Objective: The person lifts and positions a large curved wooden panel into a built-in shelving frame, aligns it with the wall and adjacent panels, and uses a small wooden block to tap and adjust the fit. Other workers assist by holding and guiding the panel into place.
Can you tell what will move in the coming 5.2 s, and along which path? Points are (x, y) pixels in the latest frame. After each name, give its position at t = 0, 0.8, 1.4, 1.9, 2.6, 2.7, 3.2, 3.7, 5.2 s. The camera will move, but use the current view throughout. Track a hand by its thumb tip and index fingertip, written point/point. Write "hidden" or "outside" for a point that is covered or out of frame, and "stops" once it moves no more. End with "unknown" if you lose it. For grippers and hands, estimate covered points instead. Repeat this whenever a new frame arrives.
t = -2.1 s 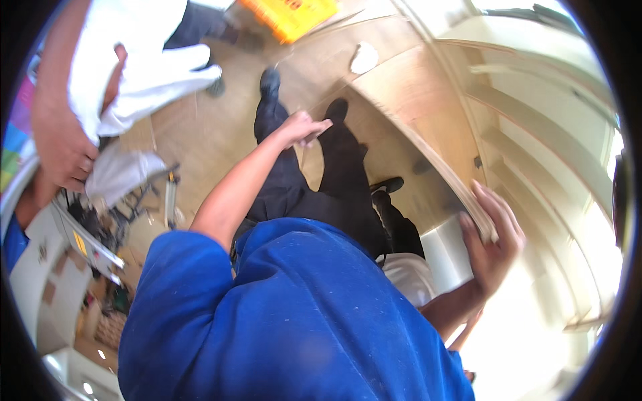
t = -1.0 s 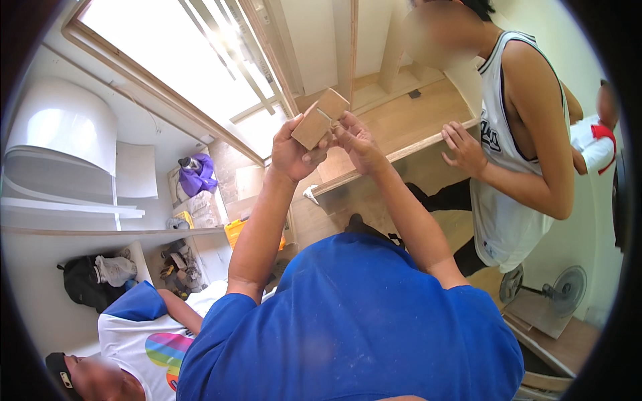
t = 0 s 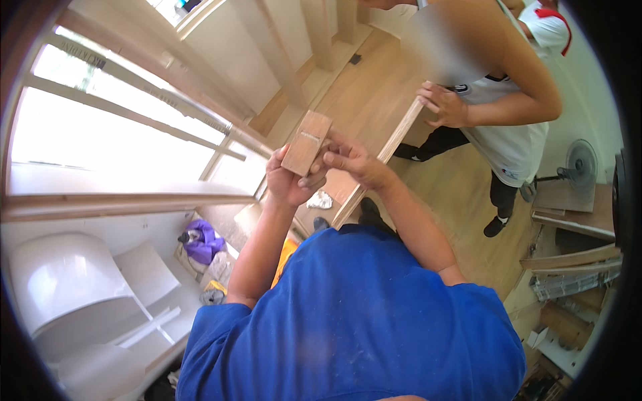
small wooden hand plane: (307, 142) (208, 185) (334, 159) (371, 152) (317, 148) (319, 139) (385, 71) (379, 71) (415, 51)
large plywood panel: (401, 135) (401, 135) (401, 135) (445, 98) (419, 95) (412, 96) (408, 90) (402, 93) (405, 83)
left hand: (283, 146)/(320, 139) (203, 187)/(223, 149) (312, 148)/(347, 144) (375, 151)/(359, 134) (321, 142)/(304, 141) (327, 132)/(309, 131) (392, 72)/(370, 63) (389, 77)/(364, 63) (417, 59)/(417, 43)
right hand: (332, 150)/(311, 137) (460, 191)/(455, 191) (409, 191)/(415, 172) (386, 174)/(378, 154) (418, 78)/(417, 60) (422, 71)/(421, 54) (440, 39)/(442, 31) (442, 36)/(440, 27) (442, 20)/(439, 15)

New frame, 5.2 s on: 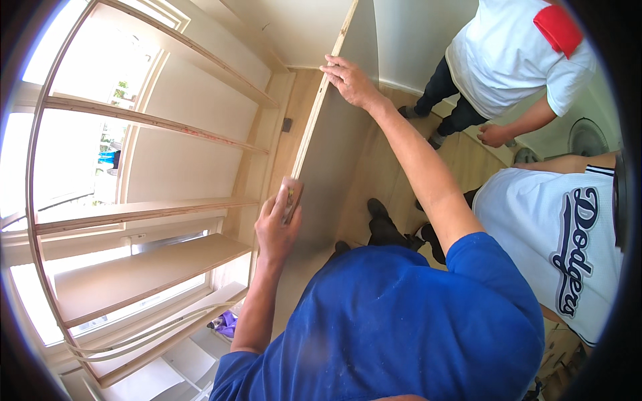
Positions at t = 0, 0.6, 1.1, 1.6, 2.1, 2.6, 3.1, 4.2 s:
small wooden hand plane: (289, 199) (302, 157) (308, 142) (339, 68) (348, 53) (327, 134) (335, 117) outside
large plywood panel: (323, 185) (334, 160) (334, 160) (349, 109) (350, 107) (341, 193) hidden (377, 62)
left hand: (297, 206)/(286, 183) (309, 167)/(298, 143) (316, 152)/(306, 126) (344, 78)/(335, 58) (353, 64)/(345, 43) (337, 150)/(322, 120) (345, 134)/(330, 100) outside
right hand: (328, 75)/(322, 67) (350, 29)/(362, 26) (338, 17)/(354, 16) (348, 11)/(357, 18) outside outside unknown

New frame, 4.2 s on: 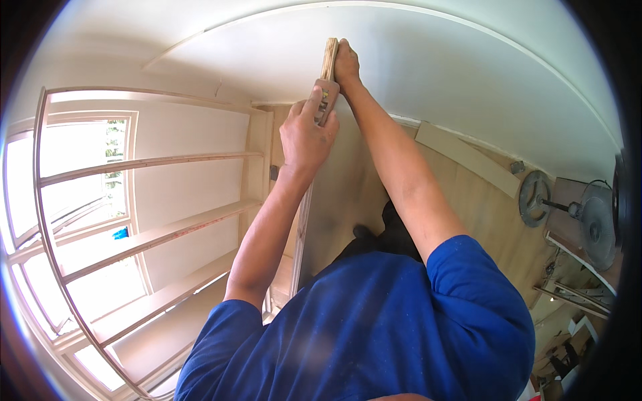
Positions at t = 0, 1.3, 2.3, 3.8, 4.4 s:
small wooden hand plane: (323, 102) (245, 157) (233, 302) (225, 291) (228, 292)
large plywood panel: (326, 190) (321, 218) (285, 311) (309, 282) (312, 251)
left hand: (331, 113)/(317, 90) (255, 170)/(230, 154) (237, 301)/(233, 303) (230, 291)/(232, 292) (232, 292)/(232, 294)
right hand: (341, 42)/(329, 52) (322, 50)/(321, 53) (284, 282)/(263, 289) (276, 290)/(255, 292) (300, 136)/(272, 126)

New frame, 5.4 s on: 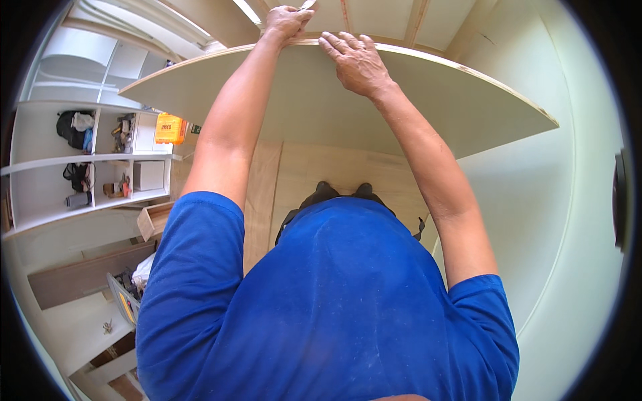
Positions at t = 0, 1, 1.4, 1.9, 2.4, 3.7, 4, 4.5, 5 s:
small wooden hand plane: (306, 7) (233, 26) (233, 23) (232, 25) (225, 29) (299, 43) (331, 43) (381, 48) (420, 54)
large plywood panel: (326, 100) (287, 109) (284, 104) (300, 97) (307, 97) (307, 94) (320, 86) (343, 92) (367, 90)
left hand: (311, 10)/(305, 15) (232, 29)/(234, 26) (235, 24)/(235, 22) (232, 27)/(232, 24) (228, 33)/(227, 29) (290, 56)/(304, 32) (322, 54)/(337, 33) (367, 56)/(384, 35) (407, 62)/(422, 44)
right hand: (350, 59)/(329, 38) (260, 67)/(251, 44) (287, 67)/(281, 38) (396, 77)/(410, 46) (422, 80)/(431, 55) (448, 79)/(450, 57) (460, 84)/(459, 57) (488, 91)/(488, 63) (487, 90)/(502, 61)

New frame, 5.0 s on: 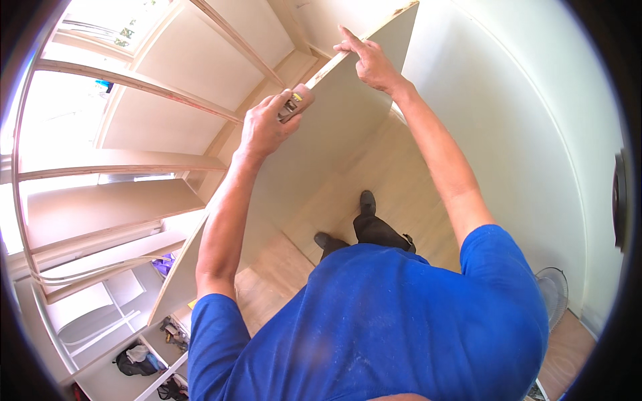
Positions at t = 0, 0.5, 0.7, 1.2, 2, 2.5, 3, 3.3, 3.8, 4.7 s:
small wooden hand plane: (294, 102) (289, 117) (256, 144) (297, 101) (393, 17) outside (216, 168) (218, 159) (221, 135) (223, 136)
large plywood panel: (296, 165) (293, 159) (276, 169) (298, 156) (343, 115) (364, 104) (312, 162) (282, 169) (270, 197) (273, 221)
left hand: (294, 120)/(286, 93) (290, 131)/(282, 102) (263, 157)/(254, 128) (302, 114)/(295, 84) (398, 28)/(388, 14) outside (227, 162)/(217, 162) (227, 160)/(214, 162) (230, 135)/(221, 138) (232, 135)/(218, 142)
right hand: (359, 59)/(342, 26) outside/(407, 3) outside/(412, 1) outside/(410, 1) (432, 8)/(404, 6) (440, 12)/(418, 13) (426, 10)/(442, 9) (349, 70)/(350, 48) (295, 144)/(280, 117) (277, 136)/(255, 133)

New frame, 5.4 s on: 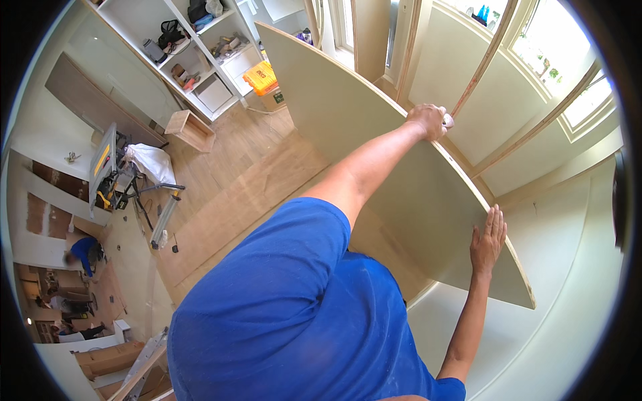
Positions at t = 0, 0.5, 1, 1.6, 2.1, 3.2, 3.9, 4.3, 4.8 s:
small wooden hand plane: (445, 121) (431, 108) (431, 103) (439, 121) (450, 118) (225, 216) (231, 216) (225, 205) (204, 174)
large plywood panel: (386, 170) (448, 213) (455, 216) (395, 176) (375, 160) (330, 125) (300, 86) (289, 77) (266, 71)
left hand: (445, 130)/(440, 118) (429, 113)/(418, 104) (432, 111)/(428, 98) (439, 129)/(436, 117) (449, 129)/(445, 118) (227, 213)/(226, 215) (230, 213)/(233, 218) (224, 203)/(227, 208) (204, 171)/(206, 177)
right hand: (479, 227)/(494, 207) (508, 262)/(522, 254) (527, 284)/(528, 287) (521, 294)/(521, 290) (464, 198)/(476, 174) (350, 73)/(340, 56) (276, 33)/(271, 20) (268, 32)/(267, 30) (267, 28)/(268, 22)

